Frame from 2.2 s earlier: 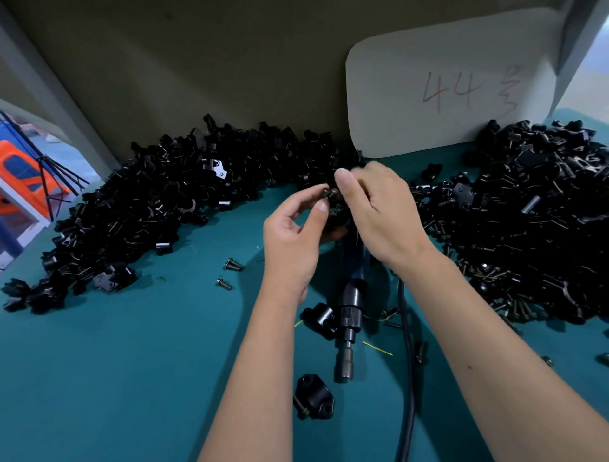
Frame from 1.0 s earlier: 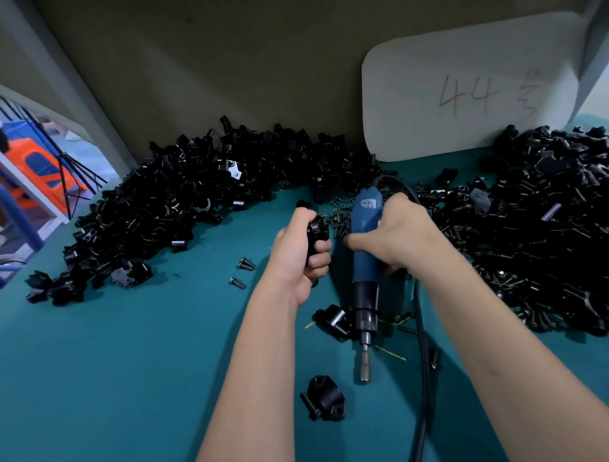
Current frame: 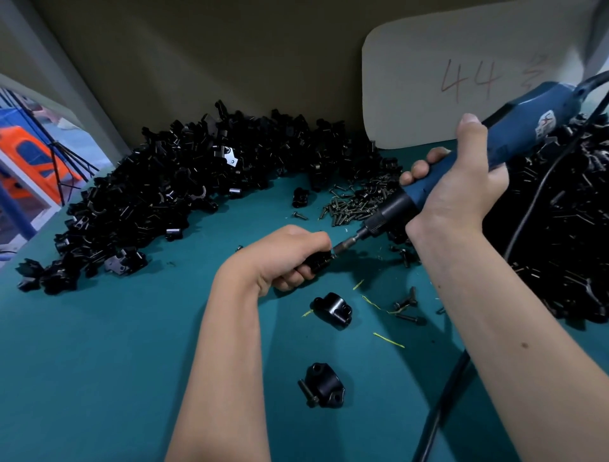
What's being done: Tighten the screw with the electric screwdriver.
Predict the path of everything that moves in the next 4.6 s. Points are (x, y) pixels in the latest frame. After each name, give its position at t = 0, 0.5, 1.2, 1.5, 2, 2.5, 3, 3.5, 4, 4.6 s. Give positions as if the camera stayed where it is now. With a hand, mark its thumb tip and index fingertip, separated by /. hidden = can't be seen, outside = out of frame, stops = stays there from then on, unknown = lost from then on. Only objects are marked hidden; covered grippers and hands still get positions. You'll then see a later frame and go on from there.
blue electric screwdriver: (455, 170) (450, 167) (455, 156) (456, 164) (460, 160) (489, 156) (483, 160) (482, 159) (482, 160) (476, 148)
black clamp assembly with screws: (317, 260) (316, 259) (322, 254) (322, 254) (321, 252) (316, 231) (336, 244) (333, 236) (343, 242) (342, 242)
left hand: (328, 249)/(314, 255) (329, 246)/(316, 260) (333, 241)/(321, 250) (335, 240)/(322, 250) (333, 239)/(322, 251) (347, 233)/(325, 241) (363, 260)/(342, 255) (358, 245)/(352, 250) (358, 247)/(337, 256) (359, 248)/(342, 253)
right hand: (451, 122)/(455, 138) (444, 132)/(454, 140) (446, 125)/(459, 132) (447, 131)/(459, 137) (448, 129)/(460, 135) (525, 87)/(494, 114) (485, 112)/(484, 129) (479, 122)/(488, 132) (474, 125)/(483, 133) (467, 111)/(478, 116)

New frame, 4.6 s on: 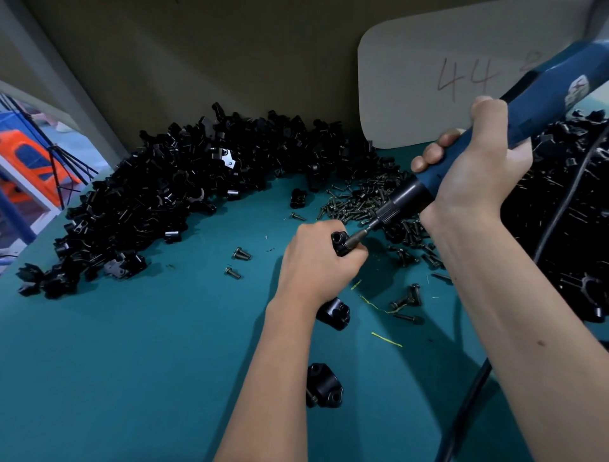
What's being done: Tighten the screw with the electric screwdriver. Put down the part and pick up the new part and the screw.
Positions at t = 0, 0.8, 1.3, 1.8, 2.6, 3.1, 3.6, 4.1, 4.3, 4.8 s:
blue electric screwdriver: (470, 149) (474, 153) (481, 150) (380, 220) (369, 247) stops
black clamp assembly with screws: (340, 243) (338, 240) (333, 228) (278, 224) (395, 176) outside hidden hidden hidden hidden
black curved clamp cap: (334, 313) (334, 313) (334, 313) (334, 313) (334, 313) (334, 313) (334, 313) (296, 235) (285, 210) (289, 189)
left hand: (356, 248)/(340, 254) (355, 245)/(340, 247) (351, 229)/(332, 232) (258, 196)/(270, 210) (405, 168)/(379, 169) outside (357, 173)/(371, 173) (275, 212)/(284, 210) (255, 197)/(256, 188) (254, 194)/(248, 198)
right hand: (461, 112)/(472, 116) (462, 115)/(475, 119) (477, 112)/(489, 118) (355, 201)/(373, 189) (399, 151)/(395, 175) outside (378, 216)/(396, 217) (303, 239)/(309, 237) (290, 216)/(289, 215) (279, 190)/(284, 185)

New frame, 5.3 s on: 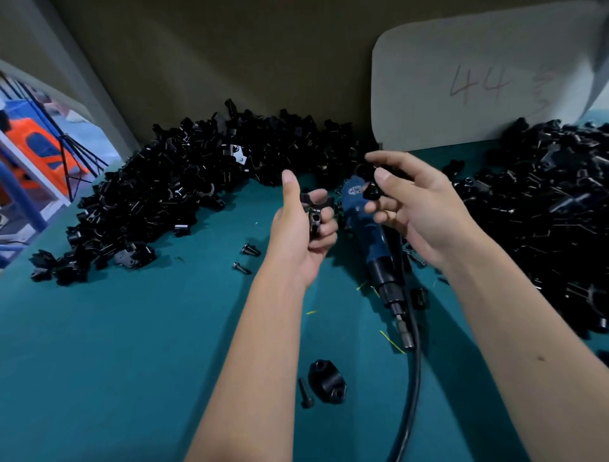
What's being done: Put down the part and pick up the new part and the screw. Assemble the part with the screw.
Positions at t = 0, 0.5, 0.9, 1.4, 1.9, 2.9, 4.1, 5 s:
black curved clamp cap: (372, 190) (377, 189) (406, 197) (369, 196) (357, 195) (355, 197) (392, 204) (391, 206)
black clamp body: (313, 215) (343, 217) (335, 212) (346, 210) (342, 202) (338, 205) (380, 207) (379, 211)
left hand: (289, 172)/(324, 197) (315, 204)/(345, 205) (343, 203)/(346, 196) (362, 217)/(355, 190) (343, 204)/(345, 191) (338, 201)/(348, 193) (385, 220)/(381, 202) (395, 223)/(386, 204)
right hand: (374, 174)/(365, 161) (384, 179)/(366, 183) (409, 164)/(402, 200) (379, 179)/(380, 186) (359, 196)/(350, 184) (348, 211)/(349, 186) (415, 207)/(415, 207) (398, 210)/(406, 203)

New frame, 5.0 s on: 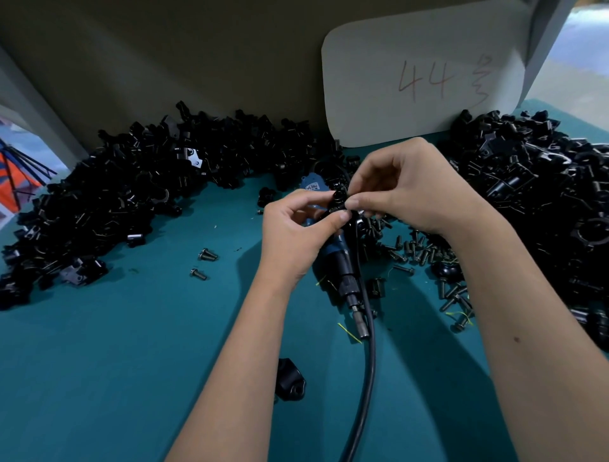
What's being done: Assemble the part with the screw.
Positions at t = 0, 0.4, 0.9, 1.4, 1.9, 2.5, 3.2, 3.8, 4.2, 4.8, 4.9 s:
black curved clamp cap: (341, 201) (329, 194) (313, 193) (317, 191) (313, 187) (310, 199) (310, 188) (303, 195) (303, 193) (308, 201) (307, 201)
black clamp body: (331, 206) (319, 200) (302, 197) (306, 195) (304, 196) (297, 210) (292, 201) (293, 202) (294, 201) (302, 212) (299, 212)
dark metal screw: (345, 200) (326, 185) (299, 183) (302, 186) hidden hidden hidden hidden hidden hidden hidden
dark metal screw: hidden hidden hidden (337, 186) (324, 186) (309, 190) (311, 175) (299, 186) (300, 184) (306, 195) (305, 194)
left hand: (347, 217)/(338, 199) (323, 203)/(320, 194) (319, 208)/(307, 195) (326, 206)/(317, 193) (319, 203)/(324, 193) (289, 189)/(312, 186) (278, 192)/(298, 178) (278, 189)/(290, 198) (282, 191)/(294, 194) (292, 183)/(305, 201) (290, 184)/(305, 197)
right hand: (348, 204)/(353, 196) (364, 248)/(377, 240) (387, 249)/(378, 245) (338, 182)/(338, 177) (326, 185)/(329, 180) (316, 192)/(319, 191) (320, 188)/(316, 176) (310, 201)/(309, 184) (308, 200)/(307, 182) (308, 204)/(301, 188) (317, 196)/(301, 184)

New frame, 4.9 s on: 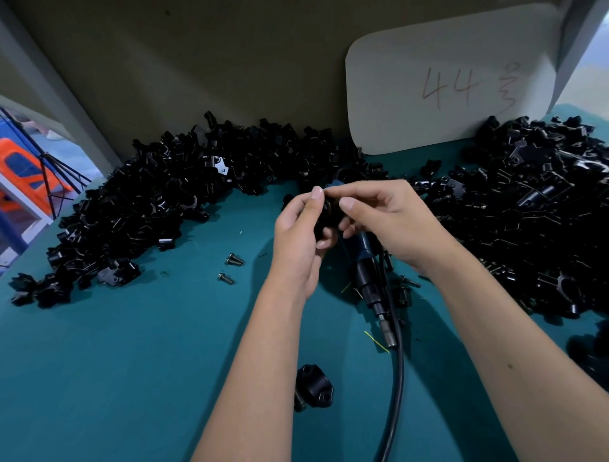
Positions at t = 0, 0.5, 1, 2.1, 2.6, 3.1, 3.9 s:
black clamp body: (324, 219) (322, 219) (329, 219) (332, 221) (329, 216) (325, 211) (333, 210)
left hand: (317, 192)/(331, 204) (321, 192)/(334, 200) (320, 192)/(339, 202) (326, 190)/(344, 202) (315, 190)/(339, 200) (306, 191)/(336, 189) (326, 193)/(328, 198)
right hand: (343, 204)/(328, 192) (340, 199)/(333, 194) (339, 201)/(342, 199) (337, 194)/(347, 203) (337, 190)/(354, 205) (337, 200)/(333, 179) (344, 185)/(340, 186)

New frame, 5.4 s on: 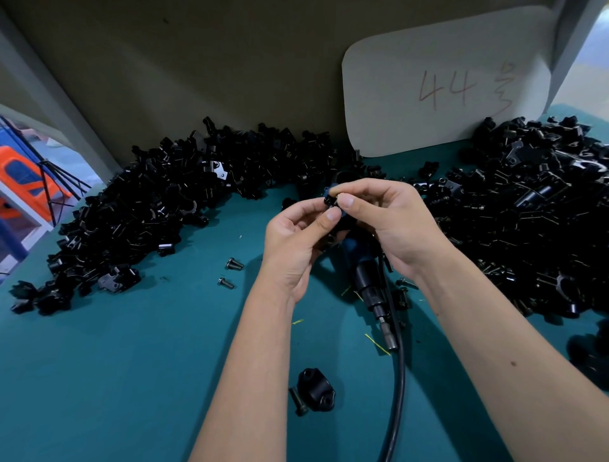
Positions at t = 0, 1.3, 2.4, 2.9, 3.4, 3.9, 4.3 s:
black curved clamp cap: (339, 207) (335, 202) (334, 200) (336, 201) (318, 208) (314, 220) (309, 220)
black clamp body: (333, 215) (328, 209) (325, 213) (324, 216) (308, 221) (309, 233) (302, 231)
dark metal screw: (329, 200) (328, 193) (317, 194) (320, 195) (301, 193) hidden hidden
dark metal screw: hidden hidden hidden hidden (325, 200) (319, 214) (314, 214)
left hand: (339, 217)/(334, 206) (340, 213)/(327, 201) (325, 206)/(321, 197) (325, 205)/(327, 201) (305, 198)/(316, 199) (305, 203)/(327, 221) (301, 202)/(311, 222)
right hand: (338, 202)/(334, 198) (332, 190)/(337, 197) (346, 193)/(333, 184) (345, 194)/(347, 200) (325, 211)/(322, 189) (318, 222)/(323, 215) (323, 210)/(326, 226)

